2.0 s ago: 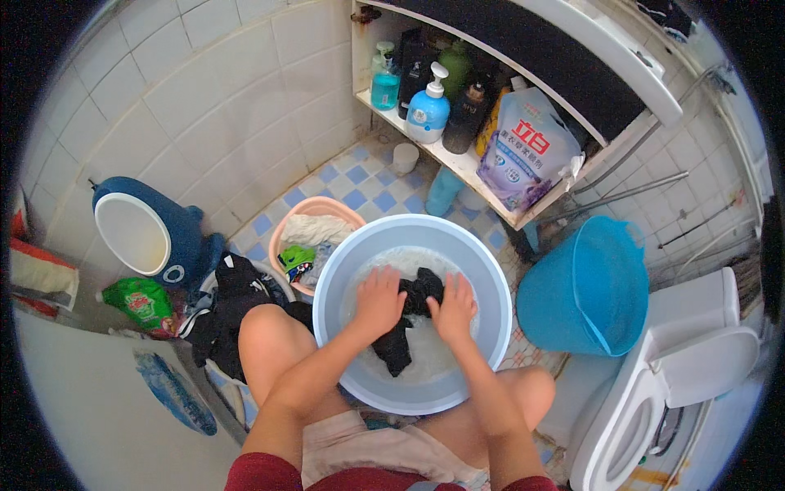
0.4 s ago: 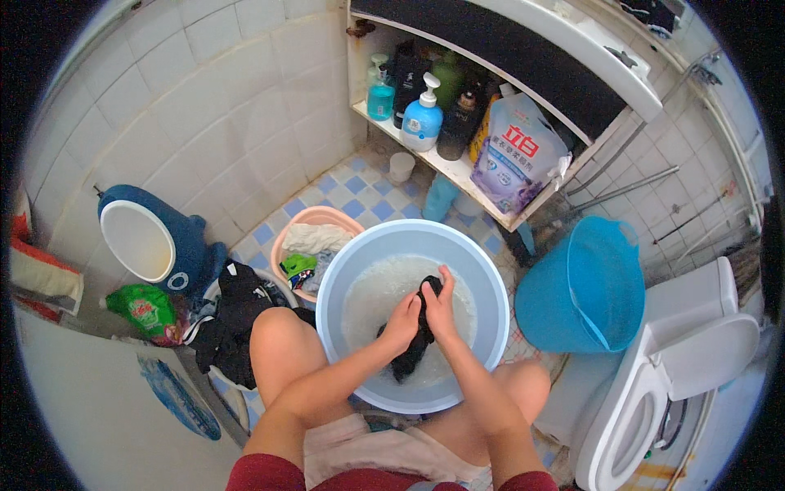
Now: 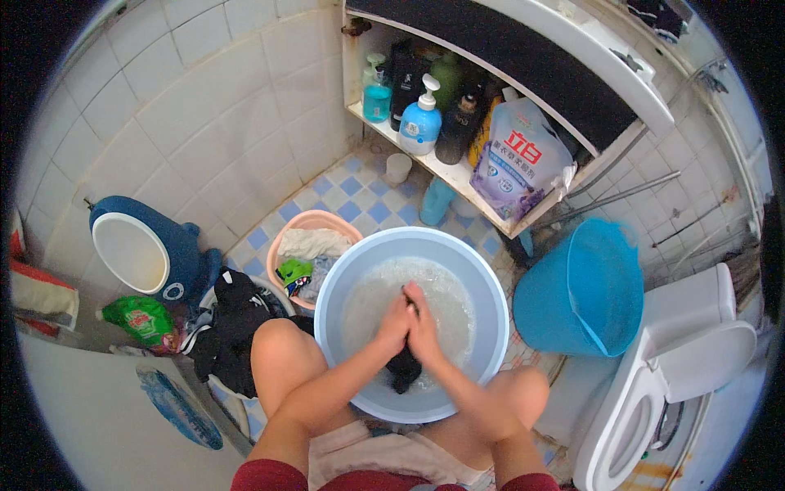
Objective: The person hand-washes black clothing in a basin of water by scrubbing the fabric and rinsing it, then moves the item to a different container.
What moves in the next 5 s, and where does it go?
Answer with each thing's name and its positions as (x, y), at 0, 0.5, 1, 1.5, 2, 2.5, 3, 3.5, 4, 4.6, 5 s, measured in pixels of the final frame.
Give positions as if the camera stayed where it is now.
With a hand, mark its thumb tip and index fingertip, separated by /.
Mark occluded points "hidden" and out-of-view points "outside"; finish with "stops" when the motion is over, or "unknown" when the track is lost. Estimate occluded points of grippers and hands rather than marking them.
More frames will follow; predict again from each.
black garment with white print: (405, 358) (400, 361) (418, 352) (401, 354) (407, 356) (414, 347) (395, 356) (433, 332) (420, 334) (433, 316) (424, 316)
left hand: (409, 301)/(415, 300) (405, 299)/(416, 302) (421, 307)/(429, 311) (406, 294)/(416, 292) (411, 304)/(423, 307) (409, 304)/(423, 308) (401, 294)/(415, 297) (426, 343)/(424, 320) (414, 333)/(417, 315) (409, 311)/(405, 304) (421, 303)/(422, 288)
right hand: (410, 312)/(406, 293) (408, 314)/(408, 295) (431, 301)/(427, 287) (407, 319)/(409, 298) (420, 308)/(421, 290) (423, 308)/(424, 287) (402, 324)/(401, 300) (493, 284)/(476, 291) (431, 333)/(438, 316) (462, 299)/(468, 293) (424, 306)/(441, 281)

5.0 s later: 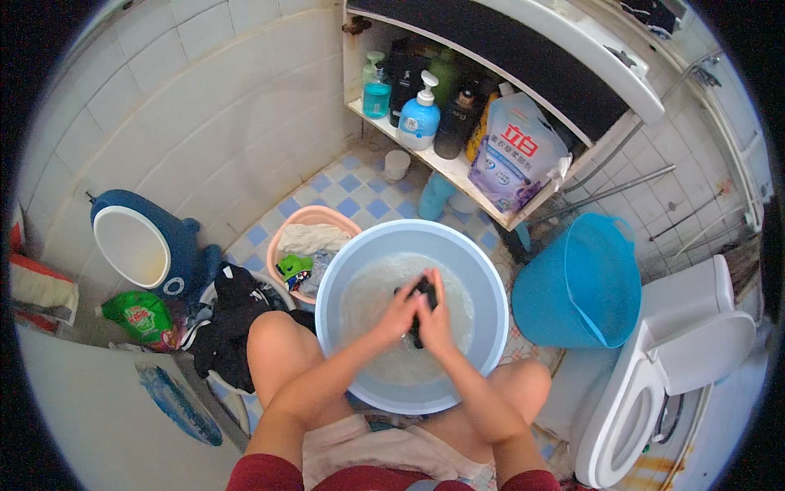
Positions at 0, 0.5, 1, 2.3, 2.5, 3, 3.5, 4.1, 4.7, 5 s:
black garment with white print: (421, 307) (420, 329) (399, 318) (413, 334) (398, 324) (411, 334) (397, 341) (416, 329) (414, 317) (410, 308)
left hand: (418, 295)/(418, 280) (415, 298)/(418, 296) (397, 282)/(402, 279) (410, 298)/(418, 298) (398, 288)/(408, 292) (412, 298)/(420, 299) (397, 286)/(406, 285) (411, 298)/(423, 300) (395, 283)/(391, 280) (394, 294)/(387, 272)
right hand: (421, 297)/(437, 272) (419, 294)/(424, 279) (398, 315)/(407, 291) (417, 299)/(423, 283) (398, 316)/(405, 291) (418, 297)/(422, 283) (403, 309)/(407, 286) (427, 292)/(430, 277) (440, 290)/(443, 289) (443, 308)/(454, 295)

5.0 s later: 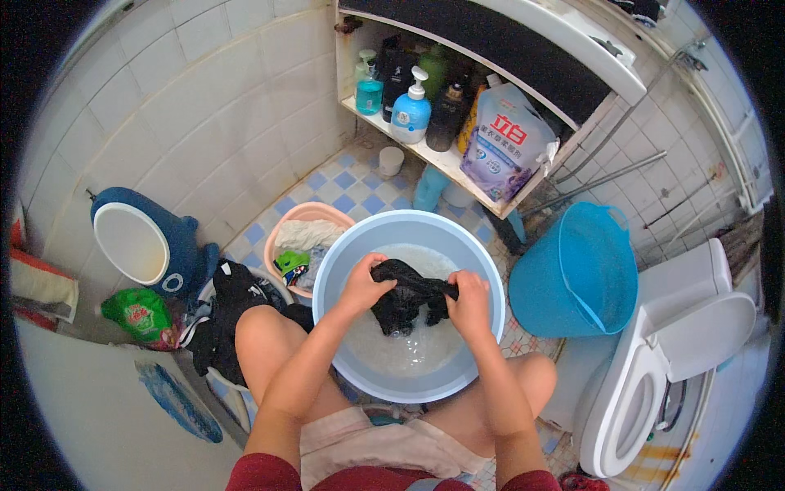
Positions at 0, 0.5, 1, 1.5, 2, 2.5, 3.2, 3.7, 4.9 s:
black garment with white print: (408, 296) (395, 308) (425, 307) (428, 309) (414, 304) (421, 301) (429, 314) (407, 303) (406, 320)
left hand: (392, 282)/(385, 261) (382, 300)/(402, 266) (404, 294)/(395, 290) (389, 279)/(388, 273) (368, 234)/(375, 244) (391, 277)/(391, 263) (405, 313)/(401, 303) (397, 278)/(400, 268) (396, 276)/(407, 275)
right hand: (441, 296)/(452, 282) (420, 308)/(421, 298) (462, 269)/(457, 278) (459, 282)/(465, 273) (447, 304)/(450, 296) (452, 294)/(455, 272) (454, 305)/(450, 300) (421, 291)/(428, 269) (403, 290)/(402, 270)

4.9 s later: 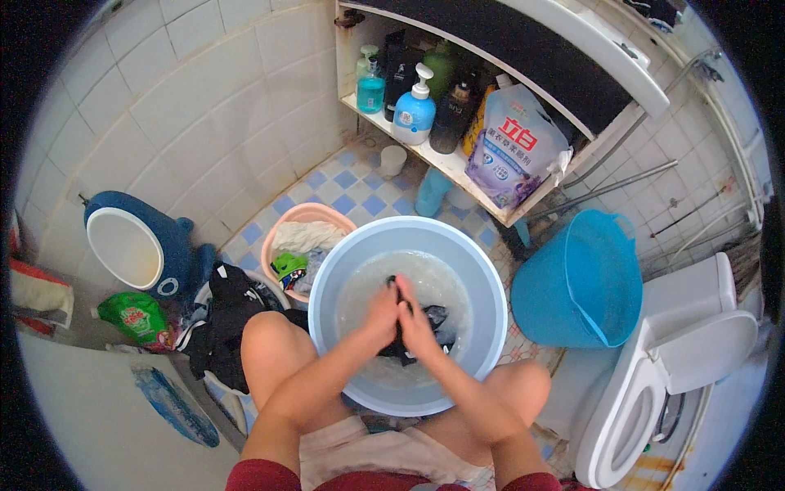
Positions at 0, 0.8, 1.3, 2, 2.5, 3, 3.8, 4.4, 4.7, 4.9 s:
black garment with white print: (405, 331) (413, 326) (409, 320) (404, 305) (423, 302) (398, 314) (398, 322) (404, 335) (412, 325) (393, 324)
right hand: (403, 302)/(402, 279) (420, 287)/(417, 272) (417, 290)/(415, 272) (405, 318)/(410, 290) (434, 289)/(436, 283) (404, 307)/(406, 282) (399, 311)/(401, 286) (408, 304)/(411, 281) (415, 296)/(416, 276) (402, 307)/(403, 284)

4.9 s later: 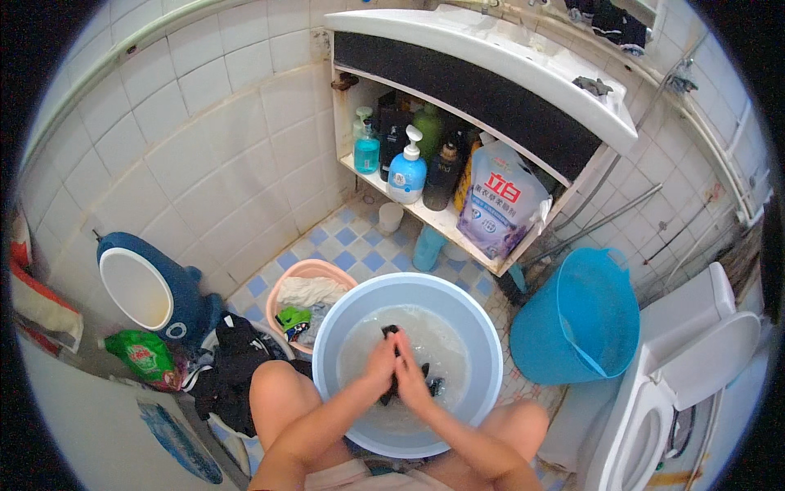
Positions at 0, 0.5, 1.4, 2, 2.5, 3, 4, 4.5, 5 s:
black garment with white print: (394, 372) (409, 371) (392, 377) (397, 375) (398, 372) (412, 367) (413, 351) (401, 346) (420, 356)
left hand: (393, 334)/(403, 339) (401, 340)/(410, 342) (395, 332)/(404, 337) (396, 333)/(408, 335) (395, 333)/(406, 337) (403, 338)/(414, 342) (383, 347)/(386, 336) (373, 359)/(376, 342) (369, 332)/(363, 328)
right hand: (401, 356)/(402, 335) (406, 351)/(406, 331) (398, 357)/(398, 333) (407, 351)/(407, 331) (406, 353)/(404, 331) (425, 337)/(424, 321) (445, 349)/(459, 336) (433, 363)/(441, 364) (483, 336)/(478, 340)

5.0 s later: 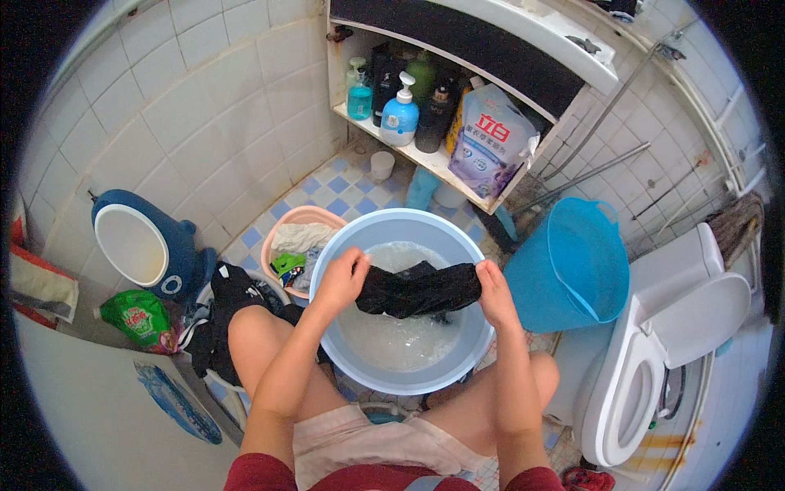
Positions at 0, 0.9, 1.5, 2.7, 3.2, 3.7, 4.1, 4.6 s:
black garment with white print: (417, 290) (416, 296) (406, 310) (411, 308) (422, 307) (405, 308) (421, 295) (429, 297)
left hand: (367, 264)/(361, 262) (386, 268)/(391, 255) (397, 274)/(405, 271) (400, 277)/(411, 274) (390, 271)/(401, 267) (392, 274)/(401, 273) (416, 284)/(402, 271) (405, 274)/(403, 260)
right hand: (478, 270)/(473, 275) (442, 262)/(430, 260) (405, 281)/(406, 267) (415, 275)/(415, 265) (395, 287)/(399, 266) (407, 279)/(408, 265) (451, 253)/(437, 255) (406, 282)/(412, 257)

